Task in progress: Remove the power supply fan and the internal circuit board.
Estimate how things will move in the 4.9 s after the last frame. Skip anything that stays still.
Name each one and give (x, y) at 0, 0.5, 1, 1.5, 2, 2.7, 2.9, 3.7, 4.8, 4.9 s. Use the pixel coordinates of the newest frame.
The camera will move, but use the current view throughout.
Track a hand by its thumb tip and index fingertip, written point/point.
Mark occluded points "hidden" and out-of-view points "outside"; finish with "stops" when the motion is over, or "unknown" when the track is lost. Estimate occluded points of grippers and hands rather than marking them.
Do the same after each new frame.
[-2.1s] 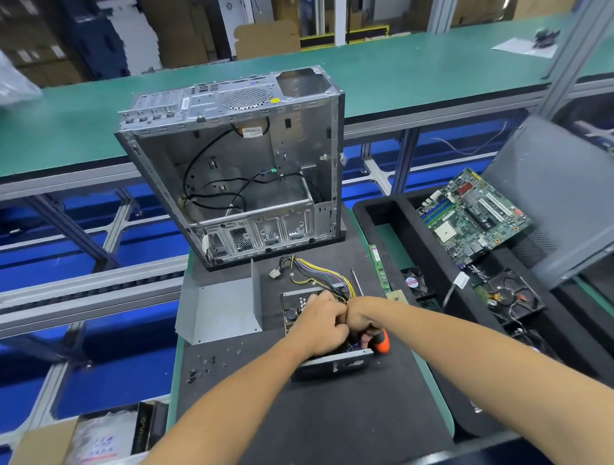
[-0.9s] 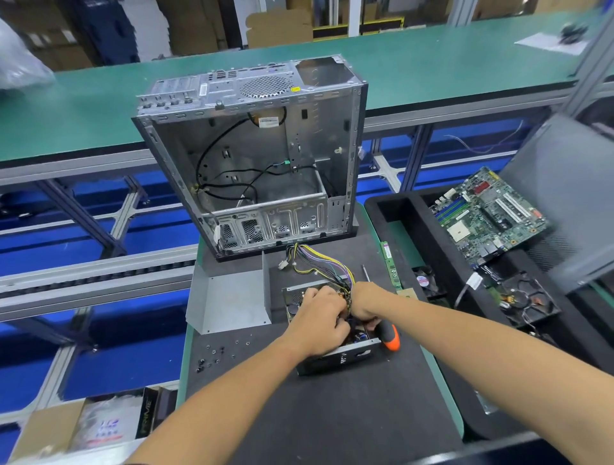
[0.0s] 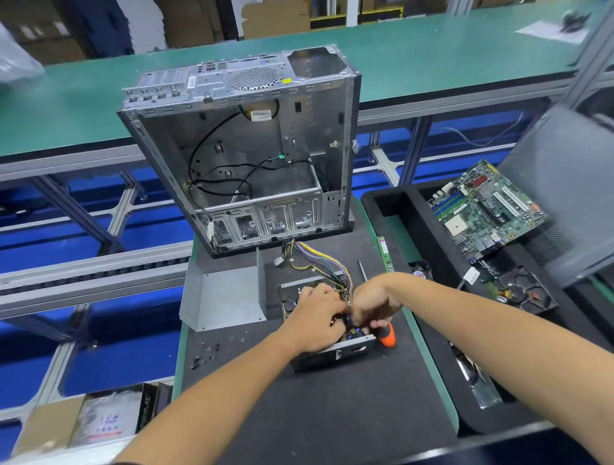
left hand: (338, 318)/(345, 316) (337, 318)/(336, 316) (335, 317)/(331, 317) (337, 320)/(336, 317) (335, 313)/(341, 313) (337, 314)/(342, 313) (338, 325)/(342, 312) (320, 308)/(330, 314) (327, 302)/(323, 308) (325, 301)/(322, 306)

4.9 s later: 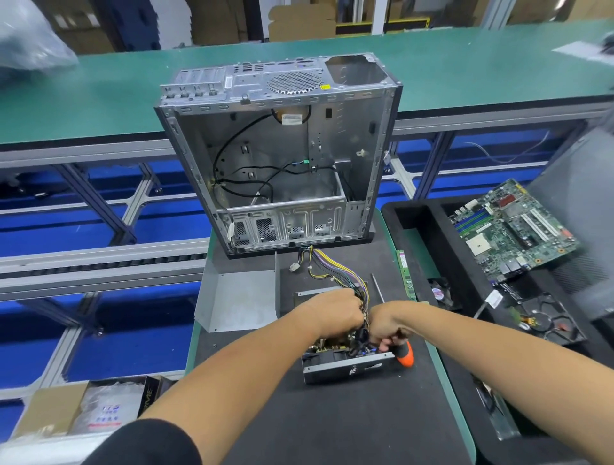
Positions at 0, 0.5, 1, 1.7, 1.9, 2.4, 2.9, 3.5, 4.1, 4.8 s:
left hand: (343, 313)/(339, 318) (342, 313)/(338, 319) (344, 315)/(340, 318) (347, 316)/(343, 319) (345, 316)/(341, 318) (344, 316)/(340, 320) (347, 317)/(342, 320) (344, 319)/(340, 317) (337, 335)/(326, 333) (317, 351)/(313, 354)
right hand: (381, 341)/(385, 345) (386, 335)/(385, 344) (375, 342)/(373, 343) (371, 348)/(375, 346) (375, 344)/(373, 351) (377, 336)/(373, 344) (372, 341)/(372, 343) (375, 339)/(379, 344) (348, 334)/(351, 333) (338, 347)/(342, 343)

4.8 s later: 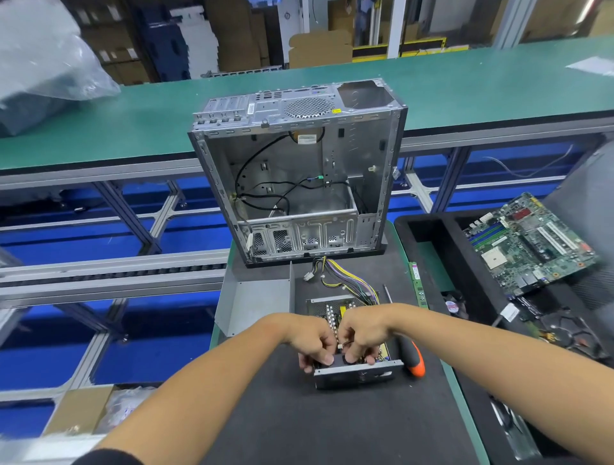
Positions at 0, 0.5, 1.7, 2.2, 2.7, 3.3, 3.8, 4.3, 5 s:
small black cooling fan: (335, 362) (334, 362) (285, 283) (256, 292) (261, 297) (256, 296) stops
left hand: (328, 356)/(324, 358) (326, 370)/(328, 361) (278, 262)/(269, 257) (256, 310)/(252, 269) (259, 312)/(254, 284) (321, 287)/(313, 289) (339, 293)/(341, 294) (335, 296)/(333, 299) (332, 295)/(335, 297)
right hand: (349, 354)/(352, 349) (340, 356)/(347, 351) (286, 260)/(298, 264) (264, 266)/(265, 274) (266, 277)/(266, 279) (327, 255)/(324, 256) (362, 311)/(371, 318) (360, 323)/(361, 329) (365, 312)/(371, 315)

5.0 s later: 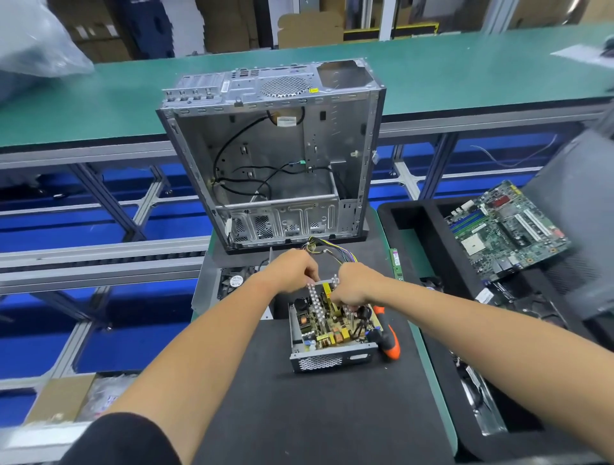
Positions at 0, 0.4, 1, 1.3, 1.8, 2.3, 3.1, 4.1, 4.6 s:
power supply circuit board with wires: (332, 319) (333, 314) (345, 311) (345, 313) (355, 307) (376, 287) (335, 254) (315, 280) (315, 283)
metal power supply housing tray: (331, 339) (332, 336) (331, 334) (331, 334) (331, 334) (329, 326) (320, 344) (317, 349) (317, 349)
left hand: (311, 281)/(314, 282) (304, 279)/(315, 279) (302, 280)/(319, 278) (301, 280)/(318, 279) (303, 280)/(318, 279) (304, 279)/(317, 279) (294, 296)/(308, 297) (292, 301)/(287, 295) (297, 287)/(288, 289)
right hand: (342, 297)/(347, 300) (343, 289)/(350, 288) (341, 289)/(355, 288) (344, 291)/(355, 289) (357, 280)/(366, 277) (374, 263)/(386, 256) (339, 234)/(351, 234) (328, 267)/(324, 276) (323, 263)/(323, 264)

